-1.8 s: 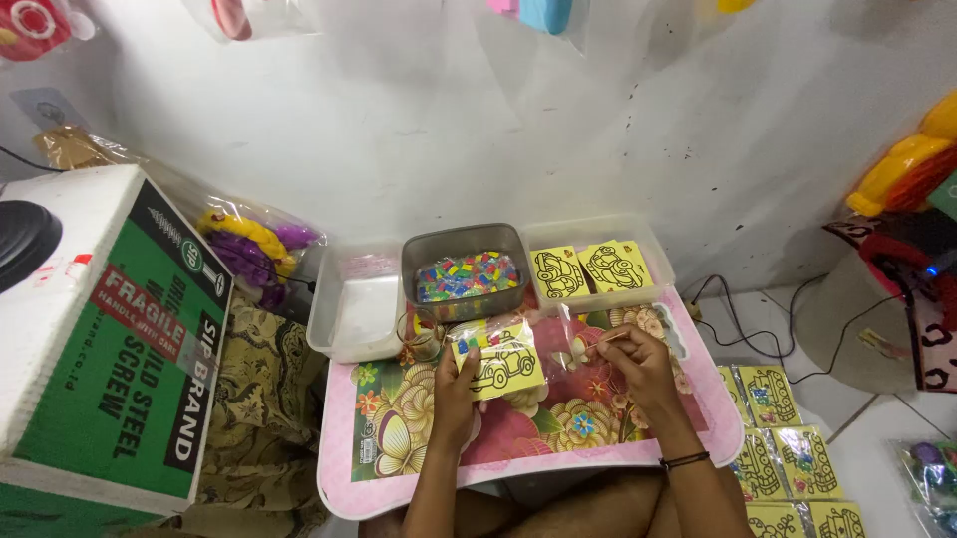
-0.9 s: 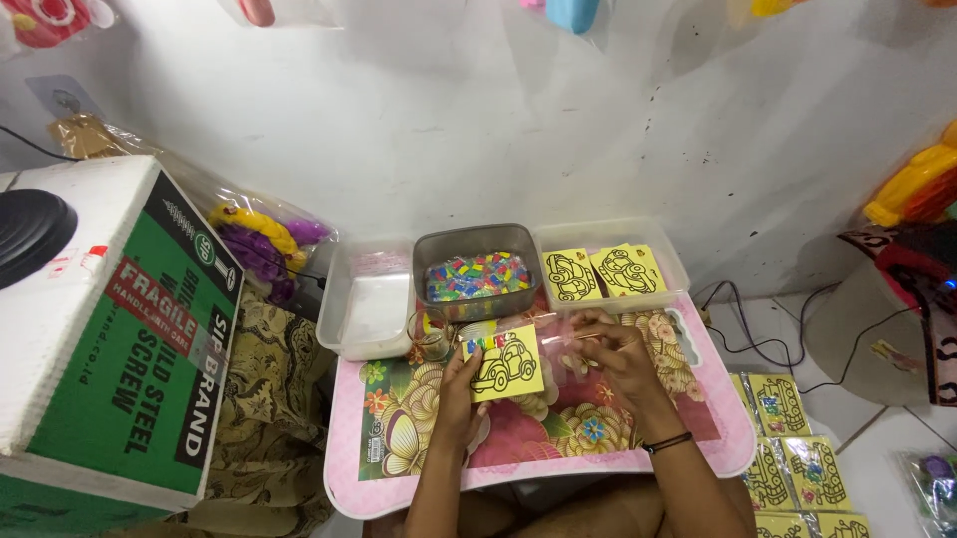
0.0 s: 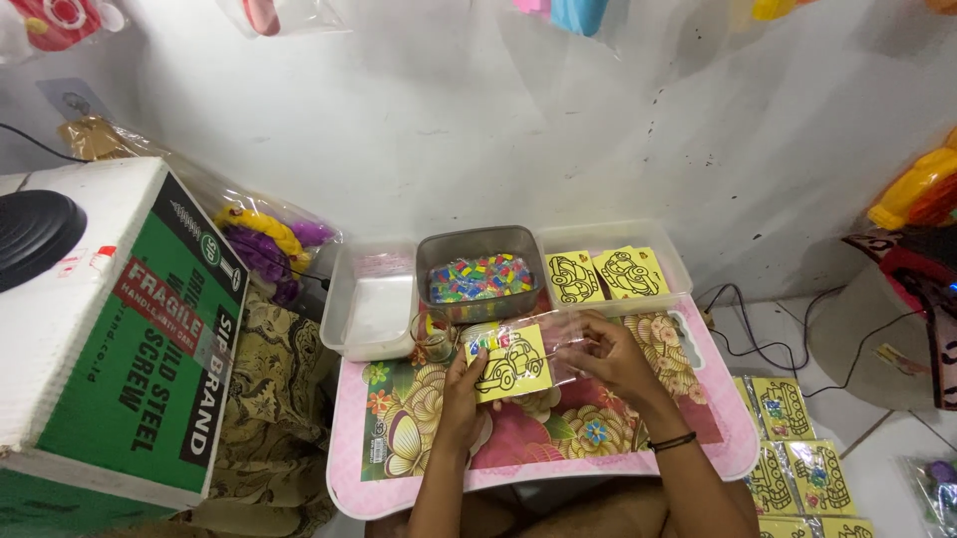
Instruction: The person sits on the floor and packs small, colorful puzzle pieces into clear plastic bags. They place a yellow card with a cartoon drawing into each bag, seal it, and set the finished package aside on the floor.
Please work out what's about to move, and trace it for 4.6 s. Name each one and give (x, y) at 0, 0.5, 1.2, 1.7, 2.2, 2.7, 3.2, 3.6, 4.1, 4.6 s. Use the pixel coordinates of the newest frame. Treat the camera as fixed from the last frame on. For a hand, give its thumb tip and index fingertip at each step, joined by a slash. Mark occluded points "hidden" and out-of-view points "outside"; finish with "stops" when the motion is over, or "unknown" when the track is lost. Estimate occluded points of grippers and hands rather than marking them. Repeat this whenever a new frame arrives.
clear bag with yellow car card and colorful pieces: (513, 362) (513, 363) (523, 353) (542, 384) (537, 386) (539, 387) (536, 386) (538, 387) (544, 394) (537, 401)
left hand: (482, 350)/(492, 342) (483, 351)/(493, 342) (494, 358)/(499, 340) (521, 377)/(515, 354) (519, 374)/(510, 360) (522, 377)/(511, 361) (521, 374)/(509, 364) (522, 375)/(510, 362) (510, 368)/(512, 372) (509, 366)/(511, 363)
right hand: (562, 354)/(560, 339) (545, 361)/(546, 337) (548, 356)/(588, 304) (558, 369)/(575, 310) (559, 379)/(576, 322) (558, 377)/(573, 329) (560, 377)/(573, 328) (558, 379)/(571, 331) (564, 376)/(564, 339) (566, 374)/(562, 366)

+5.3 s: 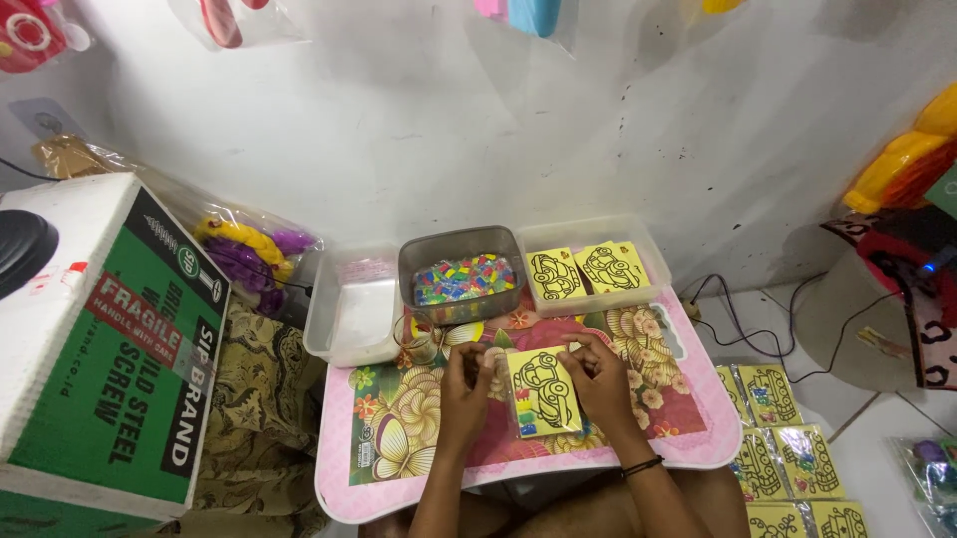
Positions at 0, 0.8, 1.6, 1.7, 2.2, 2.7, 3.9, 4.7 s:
clear bag with yellow car card and colorful pieces: (543, 392) (538, 390) (529, 388) (528, 388) (527, 389) (525, 389) (545, 384) (727, 383)
left hand: (491, 358)/(486, 353) (513, 376)/(496, 339) (534, 392)/(492, 329) (535, 391)/(492, 327) (539, 390)/(495, 326) (543, 391)/(504, 329) (509, 371)/(497, 341) (506, 375)/(502, 358)
right hand: (560, 357)/(561, 340) (550, 368)/(558, 343) (546, 369)/(552, 341) (545, 370)/(551, 342) (544, 369)/(549, 343) (543, 369)/(550, 341) (565, 360)/(564, 353) (761, 372)/(755, 360)

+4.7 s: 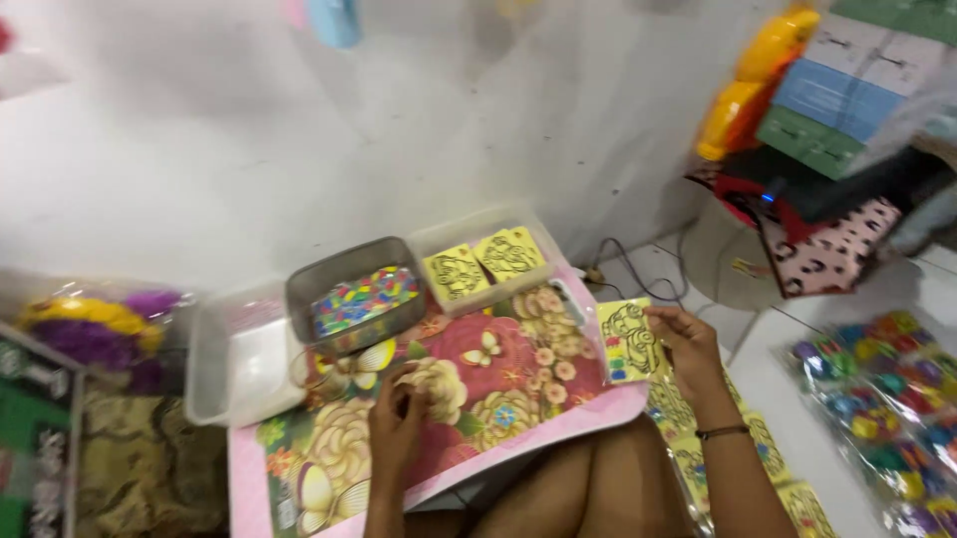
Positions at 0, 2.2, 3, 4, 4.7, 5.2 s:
clear bag with yellow car card and colorful pieces: (628, 339) (674, 325) (682, 352) stops
left hand: (422, 386)/(416, 369) (372, 390)/(378, 382) (414, 381)/(408, 363) (238, 361)/(224, 343) (279, 382)/(268, 384) (268, 364)/(254, 364)
right hand: (654, 322)/(648, 313) (685, 314)/(689, 297) (518, 281)/(516, 265) (441, 361)/(457, 361) (446, 359)/(463, 363) (453, 355)/(471, 360)

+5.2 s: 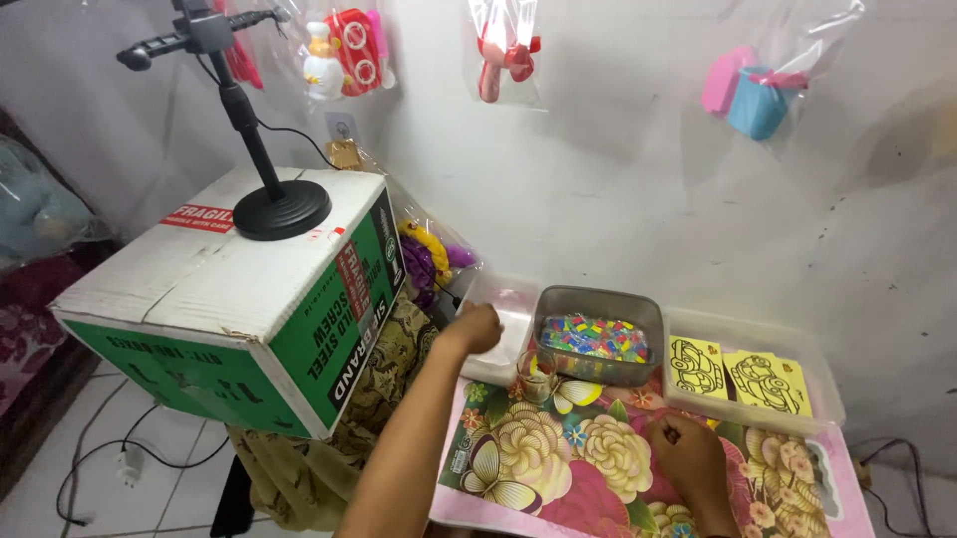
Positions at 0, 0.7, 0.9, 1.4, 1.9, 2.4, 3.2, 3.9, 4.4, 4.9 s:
clear plastic bag: (501, 326) (662, 378) (653, 415) (651, 425) (647, 428) (638, 433) (640, 431) stops
left hand: (499, 332)/(488, 326) (632, 409)/(640, 397) (629, 449)/(622, 443) (627, 441)/(633, 429) (608, 420)/(608, 408) (607, 423)/(609, 417) (606, 420)/(608, 418) (598, 413)/(602, 400) (604, 414)/(606, 419) (599, 410)/(603, 417)
right hand: (649, 423)/(663, 439) (702, 419)/(676, 406) (727, 421)/(691, 386) (674, 419)/(702, 384) (687, 417)/(713, 388) (667, 428)/(692, 390) (696, 421)/(684, 429) (697, 428)/(672, 403) (705, 424)/(677, 413) (751, 425)/(718, 418)

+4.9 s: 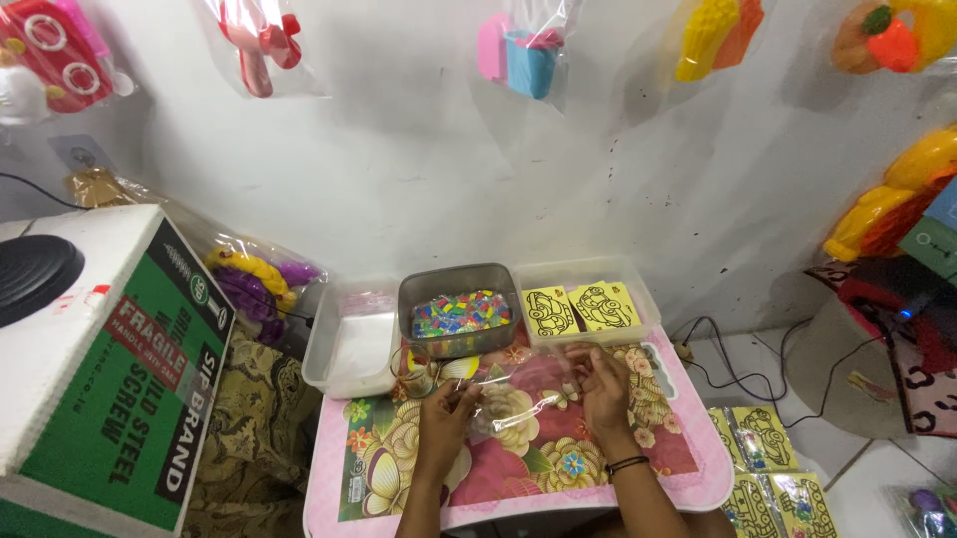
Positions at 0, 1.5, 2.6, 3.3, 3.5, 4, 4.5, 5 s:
yellow card with car drawing: (550, 312) (550, 312) (591, 272) (600, 376) (599, 379) stops
right hand: (596, 352)/(572, 355) (562, 325)/(579, 314) (596, 283)/(592, 281) (618, 376)/(629, 351) (617, 379)/(626, 351) stops

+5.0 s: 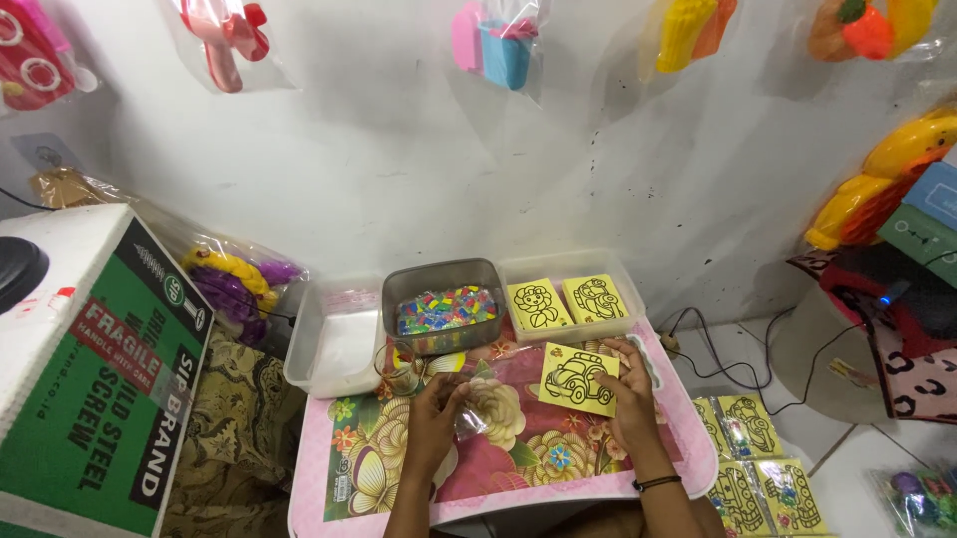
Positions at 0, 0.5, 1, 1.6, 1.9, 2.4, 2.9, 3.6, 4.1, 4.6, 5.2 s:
yellow card with car drawing: (579, 378) (573, 388) (567, 394) (544, 396) (531, 398) (520, 388) (507, 387) (490, 396) (480, 401) (481, 401) (477, 389)
right hand: (596, 376)/(606, 342) (588, 381)/(595, 346) (565, 388)/(581, 347) (564, 395)/(578, 344) (565, 396)/(578, 346) (562, 384)/(571, 343) (545, 387)/(558, 353) (541, 394)/(546, 359) (537, 398)/(539, 359) (537, 395)/(541, 359) (550, 377)/(555, 355)

